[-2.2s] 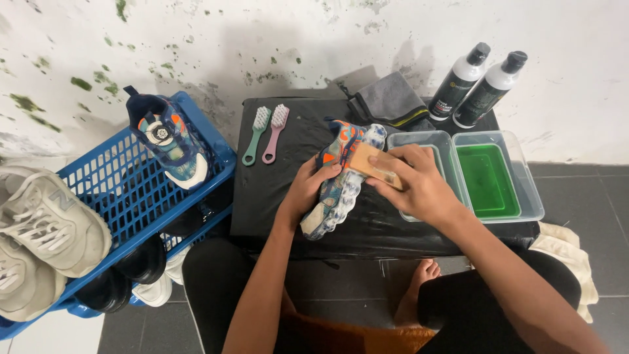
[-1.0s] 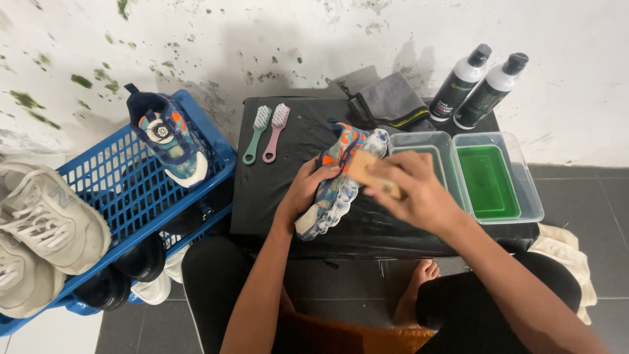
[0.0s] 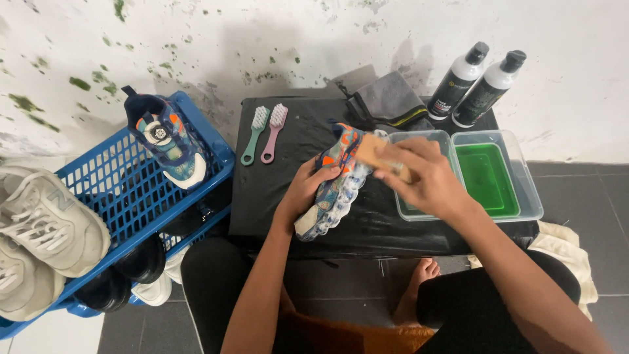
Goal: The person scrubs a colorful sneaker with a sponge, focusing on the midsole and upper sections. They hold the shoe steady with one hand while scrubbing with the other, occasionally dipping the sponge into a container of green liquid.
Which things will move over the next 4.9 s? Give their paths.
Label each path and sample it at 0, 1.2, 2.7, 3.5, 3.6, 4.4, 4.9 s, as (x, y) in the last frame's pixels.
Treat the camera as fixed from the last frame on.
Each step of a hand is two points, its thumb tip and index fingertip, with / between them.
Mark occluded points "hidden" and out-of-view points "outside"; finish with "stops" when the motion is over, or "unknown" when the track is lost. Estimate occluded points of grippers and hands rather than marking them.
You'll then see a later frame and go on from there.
wooden scrub brush: (384, 157) (396, 138) (398, 139) (403, 142) (404, 137) (374, 166) (374, 171)
right hand: (376, 174)/(380, 155) (391, 154)/(392, 137) (393, 150)/(390, 132) (403, 154)/(397, 133) (402, 145)/(396, 125) (368, 185)/(370, 162) (371, 190)/(374, 169)

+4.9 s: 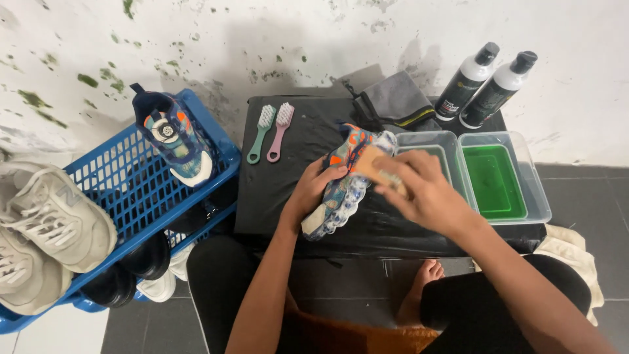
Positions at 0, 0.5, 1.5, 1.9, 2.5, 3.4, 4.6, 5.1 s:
wooden scrub brush: (380, 170) (376, 181) (397, 160) (385, 168) (376, 181) (395, 155) (376, 180) (362, 200)
left hand: (346, 172)/(350, 169) (348, 172)/(350, 175) (347, 177)/(350, 174) (345, 172)/(349, 168) (344, 174)/(348, 170) (349, 178)/(349, 175) (339, 165)/(346, 166) (337, 162)/(343, 160)
right hand: (377, 189)/(381, 168) (373, 197)/(368, 177) (391, 175)/(391, 153) (383, 188)/(383, 164) (376, 197)/(372, 178) (390, 174)/(391, 152) (370, 197)/(373, 176) (361, 220)/(358, 196)

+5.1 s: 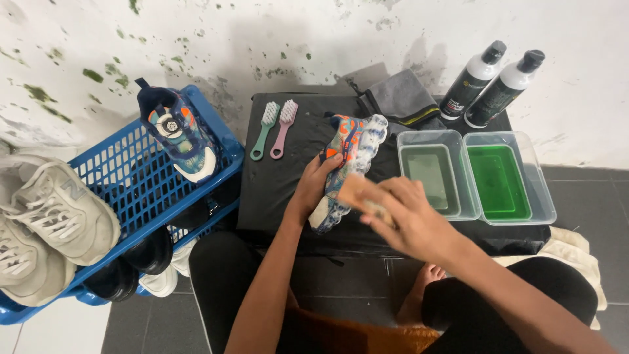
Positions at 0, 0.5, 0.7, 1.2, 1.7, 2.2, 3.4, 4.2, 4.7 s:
wooden scrub brush: (366, 199) (358, 211) (363, 200) (364, 204) (354, 217) (342, 236) (341, 237) (357, 218) (357, 216)
right hand: (365, 218)/(362, 195) (357, 229)/(350, 211) (365, 219)/(361, 199) (365, 222)/(362, 209) (355, 234)/(352, 223) (345, 248)/(337, 241) (344, 250)/(334, 243) (359, 230)/(354, 221) (357, 234)/(353, 218)

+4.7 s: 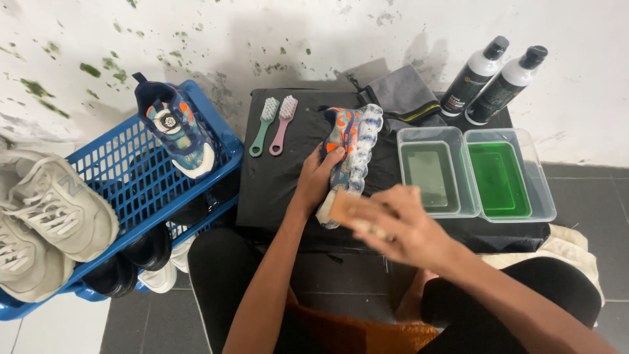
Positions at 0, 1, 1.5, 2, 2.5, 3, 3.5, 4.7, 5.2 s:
blue and orange patterned sneaker: (350, 162) (354, 165) (353, 170) (351, 173) (351, 174) (349, 176) stops
wooden scrub brush: (359, 212) (355, 221) (366, 205) (370, 196) (377, 182) (383, 170) (401, 146) (391, 159) (397, 150)
left hand: (346, 152)/(346, 146) (349, 155)/(353, 154) (349, 158)/(354, 158) (347, 161)/(353, 165) (348, 163)/(354, 166) (349, 163)/(355, 168) (350, 166)/(356, 169) (350, 167)/(356, 167) (349, 168)/(355, 161)
right hand: (358, 231)/(354, 215) (355, 238)/(349, 220) (363, 223)/(353, 201) (362, 216)/(364, 193) (375, 201)/(376, 179) (384, 186)/(381, 167) (397, 163)/(394, 139) (384, 178)/(391, 157) (391, 168)/(395, 146)

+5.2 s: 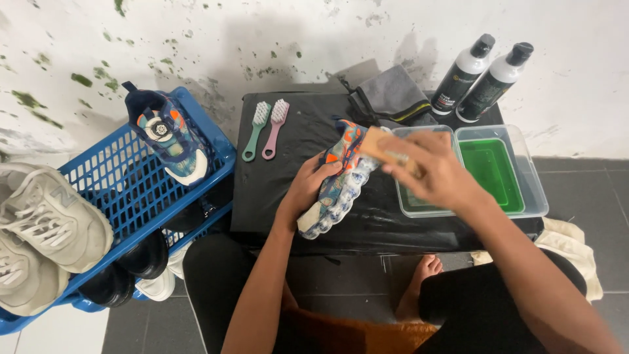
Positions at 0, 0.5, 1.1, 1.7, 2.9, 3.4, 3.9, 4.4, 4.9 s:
wooden scrub brush: (388, 149) (397, 139) (402, 139) (383, 162) (363, 192) (354, 211) (356, 216) (359, 221) (358, 229)
right hand: (382, 168)/(386, 146) (396, 156)/(395, 137) (396, 156)/(396, 134) (379, 180)/(382, 158) (360, 211)/(354, 191) (352, 229)/(349, 215) (354, 231)/(352, 219) (354, 238)/(350, 224) (356, 242)/(347, 229)

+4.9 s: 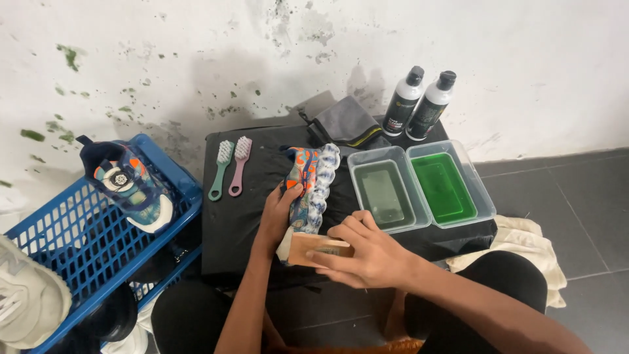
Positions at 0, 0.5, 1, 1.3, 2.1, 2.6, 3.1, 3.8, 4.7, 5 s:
blue and orange patterned sneaker: (311, 198) (312, 199) (312, 198) (313, 198) (308, 202) (308, 205) (308, 204) (307, 209) stops
wooden scrub brush: (320, 252) (319, 256) (314, 270) (326, 242) (329, 225) (335, 203) (342, 184) (351, 169) (350, 161) (356, 153)
left hand: (297, 188)/(305, 188) (298, 189)/(306, 191) (299, 190)/(307, 194) (308, 188)/(311, 189) (303, 190)/(310, 188) (301, 191)/(310, 185) (305, 191)/(311, 184) (306, 193)/(313, 187) (308, 196)/(313, 190) (308, 199)/(315, 196)
right hand: (321, 264)/(310, 253) (320, 270)/(309, 259) (316, 280)/(301, 271) (325, 260)/(324, 248) (326, 243)/(320, 227) (334, 221)/(325, 202) (338, 203)/(339, 185) (347, 185)/(346, 168) (344, 171)/(356, 172) (354, 160)/(349, 149)

